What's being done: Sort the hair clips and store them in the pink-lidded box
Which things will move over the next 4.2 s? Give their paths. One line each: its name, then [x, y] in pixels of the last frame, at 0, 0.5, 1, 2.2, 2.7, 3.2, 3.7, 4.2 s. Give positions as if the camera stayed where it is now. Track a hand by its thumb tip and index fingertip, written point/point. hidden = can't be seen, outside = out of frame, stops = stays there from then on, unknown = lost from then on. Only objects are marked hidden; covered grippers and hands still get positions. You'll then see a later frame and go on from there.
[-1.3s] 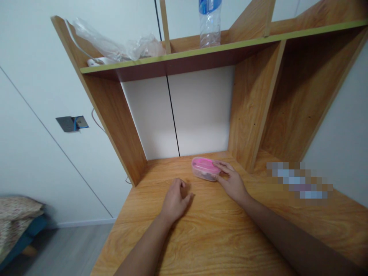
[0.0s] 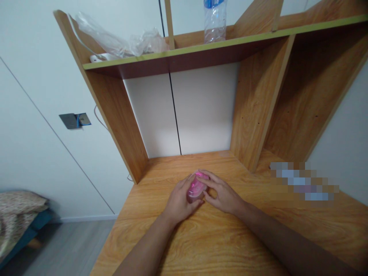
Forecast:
pink oval tray: [197, 186] [198, 187] [194, 182] [198, 181] [199, 181] [197, 182] [171, 173] [157, 176]
small dark hair elastics: hidden hidden hidden [186, 184] [186, 183] [184, 183] [160, 168] [148, 169]
left hand: [201, 202]/[197, 175] [203, 203]/[199, 176] [196, 197]/[186, 172] [192, 196]/[186, 170] [198, 195]/[187, 172] [196, 191]/[190, 176] [162, 170]/[166, 166] [149, 170]/[148, 166]
right hand: [206, 192]/[196, 177] [211, 190]/[196, 175] [205, 192]/[198, 177] [205, 188]/[203, 170] [204, 187]/[203, 171] [203, 190]/[202, 172] [205, 187]/[204, 169] [205, 186]/[203, 169]

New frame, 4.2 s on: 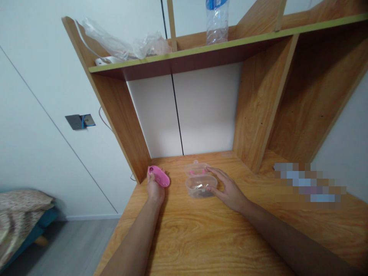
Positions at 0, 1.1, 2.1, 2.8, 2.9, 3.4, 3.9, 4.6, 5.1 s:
pink oval tray: [160, 176] [159, 176] [159, 176] [160, 175] [161, 175] [167, 168] [153, 171] [154, 177] [153, 182]
small dark hair elastics: [151, 169] [154, 170] [157, 170] [164, 180] [164, 181] stops
left hand: [152, 171]/[151, 167] [154, 171]/[149, 165] [154, 169]/[149, 164] [155, 169]/[151, 163] [158, 170]/[153, 163] [169, 171]/[159, 162] [158, 169]/[146, 164] [158, 177]/[150, 170] [189, 184]/[193, 177]

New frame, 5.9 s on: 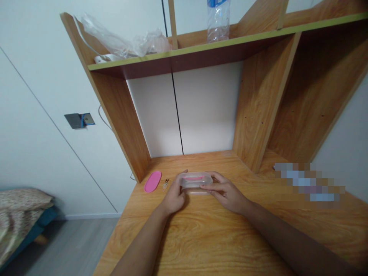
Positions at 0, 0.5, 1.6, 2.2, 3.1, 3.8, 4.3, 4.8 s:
bunch of metal hair clips: [193, 194] [192, 208] stops
left hand: [182, 194]/[188, 172] [183, 192]/[191, 177] [192, 186]/[189, 173] [190, 186]/[188, 176] [189, 189]/[185, 174] [171, 183]/[172, 175] [173, 185]/[173, 185] [178, 184]/[179, 187]
right hand: [210, 190]/[199, 186] [209, 194]/[200, 192] [207, 187]/[205, 168] [210, 186]/[202, 172] [211, 185]/[204, 175] [211, 179]/[207, 169] [213, 178]/[208, 169] [205, 210]/[204, 206]

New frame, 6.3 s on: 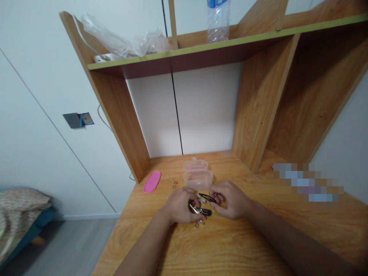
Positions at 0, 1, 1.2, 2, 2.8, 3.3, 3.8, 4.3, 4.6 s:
black teardrop snap clip: [207, 198] [208, 195] [208, 195] [210, 187] [211, 187] [208, 186] [208, 185] [207, 189] [205, 188]
black rectangular snap clip: [204, 212] [205, 215] [204, 215] [200, 188] [197, 182] [199, 185] [194, 183] [197, 188] [193, 183]
left hand: [204, 221]/[198, 212] [195, 220]/[196, 215] [205, 224]/[203, 212] [195, 187]/[197, 192] [195, 184]/[199, 186] [201, 190]/[199, 187] [198, 188]/[193, 191] [203, 194]/[193, 192] [199, 188]/[197, 185]
right hand: [215, 205]/[215, 203] [214, 203]/[215, 200] [214, 203]/[216, 200] [213, 192]/[211, 186] [209, 189]/[210, 189] [209, 185]/[203, 173] [208, 188]/[208, 181] [207, 191]/[204, 184] [208, 190]/[204, 188]

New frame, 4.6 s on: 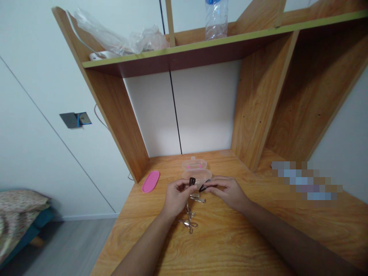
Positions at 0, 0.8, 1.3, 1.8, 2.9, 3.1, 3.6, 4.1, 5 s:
black rectangular snap clip: [192, 182] [192, 182] [193, 182] [191, 178] [189, 175] [186, 176] [190, 176] [193, 181] [194, 181]
left hand: [197, 187]/[196, 184] [205, 196]/[205, 193] [194, 181]/[195, 185] [193, 182]/[191, 182] [189, 179]/[188, 177] [183, 178]/[184, 177] [185, 179]/[185, 177] [190, 185]/[192, 179] [186, 183]/[190, 182]
right hand: [206, 189]/[203, 188] [205, 191]/[204, 181] [208, 183]/[203, 182] [209, 180]/[209, 179] [208, 181]/[206, 176] [208, 183]/[204, 179] [208, 183]/[202, 180] [208, 183]/[203, 178] [206, 206]/[201, 205]

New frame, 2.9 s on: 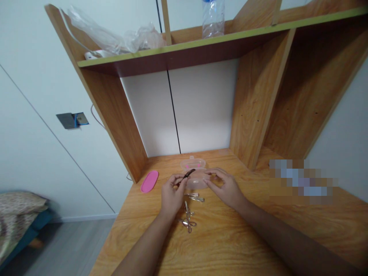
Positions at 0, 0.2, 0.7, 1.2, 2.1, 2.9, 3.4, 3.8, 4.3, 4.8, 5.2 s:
black rectangular snap clip: [188, 174] [185, 175] [189, 176] [191, 181] [192, 180] [192, 180] hidden hidden hidden hidden hidden
gold metal hair clip: [197, 199] [197, 199] [197, 199] [197, 199] [199, 202] [204, 208] [201, 194] [204, 185] [208, 183] [207, 186] [207, 188]
gold metal hair clip: [192, 195] [192, 195] [192, 195] [192, 195] hidden [195, 206] [194, 185] [192, 179] [194, 181] [196, 183] [197, 185]
left hand: [187, 179]/[187, 177] [182, 178]/[182, 177] [183, 179]/[183, 176] [189, 185]/[191, 178] [185, 182]/[188, 181] [195, 209]/[194, 210] [195, 189]/[193, 193] [195, 184]/[193, 183] [198, 187]/[196, 185] [201, 191]/[196, 188] [202, 191]/[196, 188]
right hand: [207, 180]/[205, 175] [207, 183]/[202, 178] [206, 182]/[201, 180] [206, 182]/[202, 177] [205, 205]/[200, 204] [208, 211]/[203, 204] [205, 195]/[202, 196] [204, 188]/[202, 187] [206, 184]/[205, 174] [204, 186]/[202, 178] [204, 186]/[201, 181]

